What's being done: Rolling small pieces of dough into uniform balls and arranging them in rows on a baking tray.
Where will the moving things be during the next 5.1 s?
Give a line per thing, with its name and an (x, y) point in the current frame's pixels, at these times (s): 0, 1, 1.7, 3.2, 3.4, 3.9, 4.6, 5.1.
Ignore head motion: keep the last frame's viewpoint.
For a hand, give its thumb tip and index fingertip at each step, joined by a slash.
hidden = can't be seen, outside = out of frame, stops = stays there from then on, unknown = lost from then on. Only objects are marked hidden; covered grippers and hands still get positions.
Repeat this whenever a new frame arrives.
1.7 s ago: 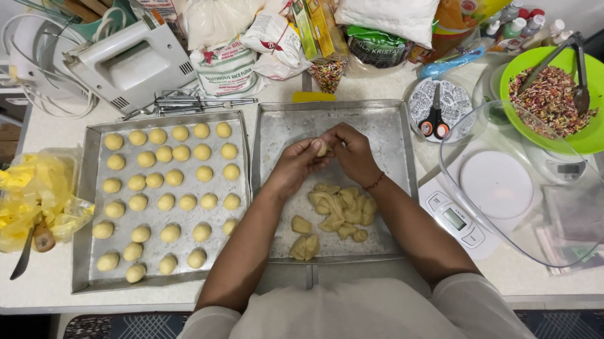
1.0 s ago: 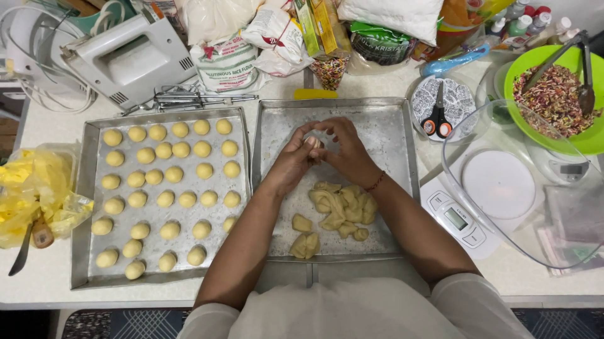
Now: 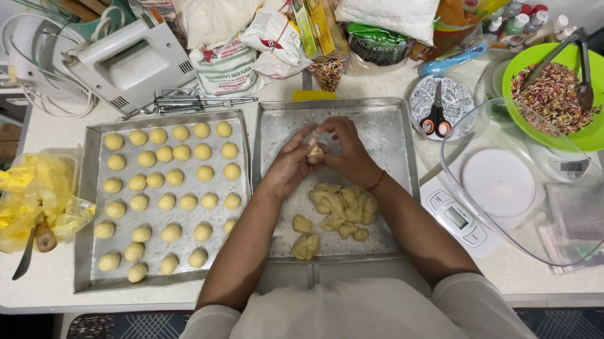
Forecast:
left hand: (314, 138)/(318, 126) (314, 143)/(320, 131) (308, 136)/(322, 138) (313, 140)/(310, 127) (313, 139)/(322, 136) (316, 144)/(320, 131) (312, 138)/(328, 139) (308, 135)/(318, 143)
right hand: (310, 156)/(319, 131) (312, 153)/(323, 134) (319, 142)/(316, 136) (313, 154)/(312, 141) (323, 138)/(314, 134) (311, 154)/(319, 133) (321, 142)/(320, 143) (315, 143)/(321, 127)

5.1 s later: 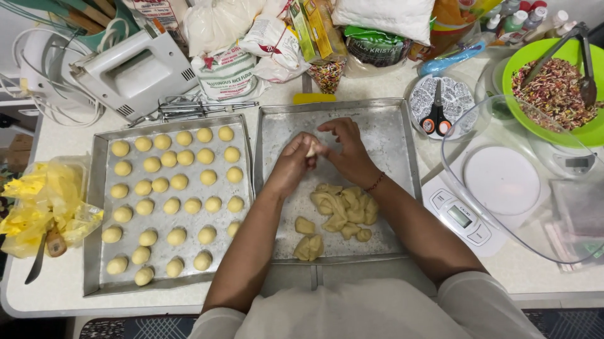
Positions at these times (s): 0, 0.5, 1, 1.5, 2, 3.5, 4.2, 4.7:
small dough ball: (311, 150) (320, 142) (318, 142) (319, 143) (320, 144) (318, 142) (315, 139) (314, 138)
left hand: (307, 137)/(317, 144) (302, 132)/(314, 122) (310, 137)/(315, 131) (313, 139)/(316, 130) (314, 140)/(319, 132) (315, 139)/(318, 130) (312, 138)/(314, 129) (314, 141)/(312, 128)
right hand: (314, 145)/(319, 128) (322, 137)/(326, 135) (322, 139)/(325, 137) (325, 136)/(324, 136) (325, 135)/(320, 135) (323, 137)/(321, 136) (330, 132)/(323, 126) (330, 131)/(325, 125)

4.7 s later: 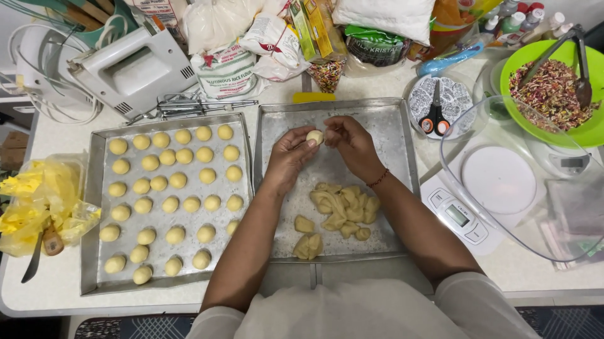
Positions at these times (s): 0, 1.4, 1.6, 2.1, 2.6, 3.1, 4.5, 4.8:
small dough ball: (314, 137) (317, 139) (317, 142) (315, 140) (315, 140) (314, 139) (314, 147) (308, 148)
left hand: (314, 141)/(312, 128) (315, 137)/(317, 130) (318, 142)/(318, 131) (315, 140)/(313, 129) (319, 143)/(317, 128) (318, 144)/(318, 130) (319, 142)/(321, 137) (318, 148)/(314, 133)
right hand: (330, 131)/(325, 125) (327, 133)/(322, 128) (323, 137)/(321, 134) (323, 138)/(323, 134) (322, 139)/(321, 136) (324, 136)/(321, 134) (323, 139)/(320, 138) (324, 143)/(322, 151)

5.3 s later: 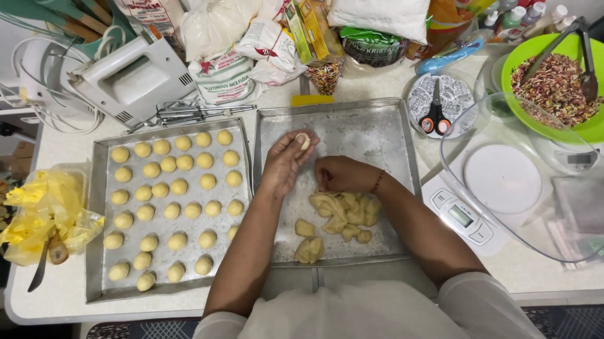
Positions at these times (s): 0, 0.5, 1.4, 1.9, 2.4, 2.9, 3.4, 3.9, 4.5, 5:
small dough ball: (303, 141) (313, 143) (315, 150) (294, 164) (297, 161) (301, 157) stops
left hand: (303, 136)/(307, 132) (316, 145)/(317, 134) (311, 141)/(312, 142) (258, 136)/(299, 127) (249, 133)/(297, 122) (249, 134)/(299, 118) (259, 136)/(295, 125) (251, 137)/(296, 123) (262, 137)/(310, 125) (261, 128)/(317, 129)
right hand: (321, 186)/(313, 182) (318, 145)/(321, 138) (305, 162)/(314, 144) (305, 161)/(295, 137) (290, 176)/(288, 138) (293, 165)/(289, 132) (300, 161)/(287, 138) stops

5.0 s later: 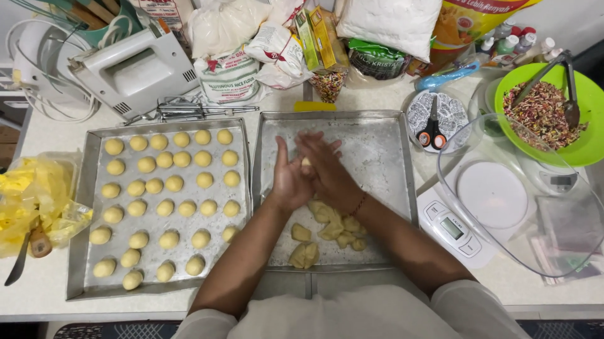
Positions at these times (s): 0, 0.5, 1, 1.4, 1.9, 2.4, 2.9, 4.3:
left hand: (267, 130)/(322, 134) (271, 138)/(320, 133) (271, 132)/(321, 135) (251, 136)/(298, 123) (249, 139)/(304, 124) (252, 138)/(309, 127) (255, 136)/(305, 126) (261, 140)/(307, 125)
right hand: (301, 168)/(295, 142) (298, 174)/(290, 148) (303, 169)/(303, 139) (303, 170)/(297, 146) (308, 168)/(297, 148) (307, 169)/(299, 148) (306, 169)/(297, 147) (297, 180)/(284, 157)

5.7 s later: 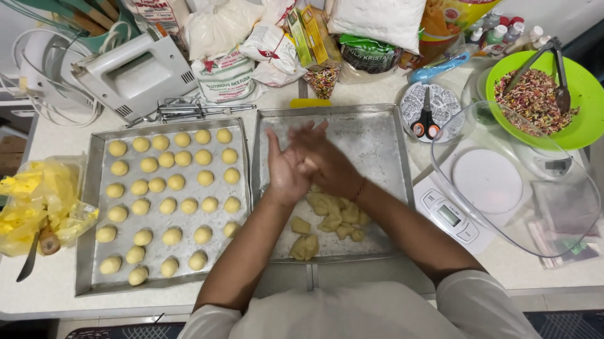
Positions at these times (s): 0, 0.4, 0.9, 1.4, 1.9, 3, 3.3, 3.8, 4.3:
small dough ball: (311, 164) (308, 154) (305, 143) (308, 140) stops
left hand: (266, 128)/(316, 123) (265, 122)/(314, 111) (259, 119)/(299, 103) (261, 119)/(305, 105) (266, 122)/(303, 111) (272, 115)/(314, 108) (259, 121)/(301, 105) (261, 121)/(303, 106) (269, 120)/(306, 107)
right hand: (294, 169)/(284, 138) (295, 163)/(282, 137) (295, 144)/(293, 117) (297, 147)/(297, 116) (305, 141)/(298, 119) (300, 144)/(292, 122) (308, 143)/(303, 122) (311, 140)/(305, 118) (306, 142)/(303, 121)

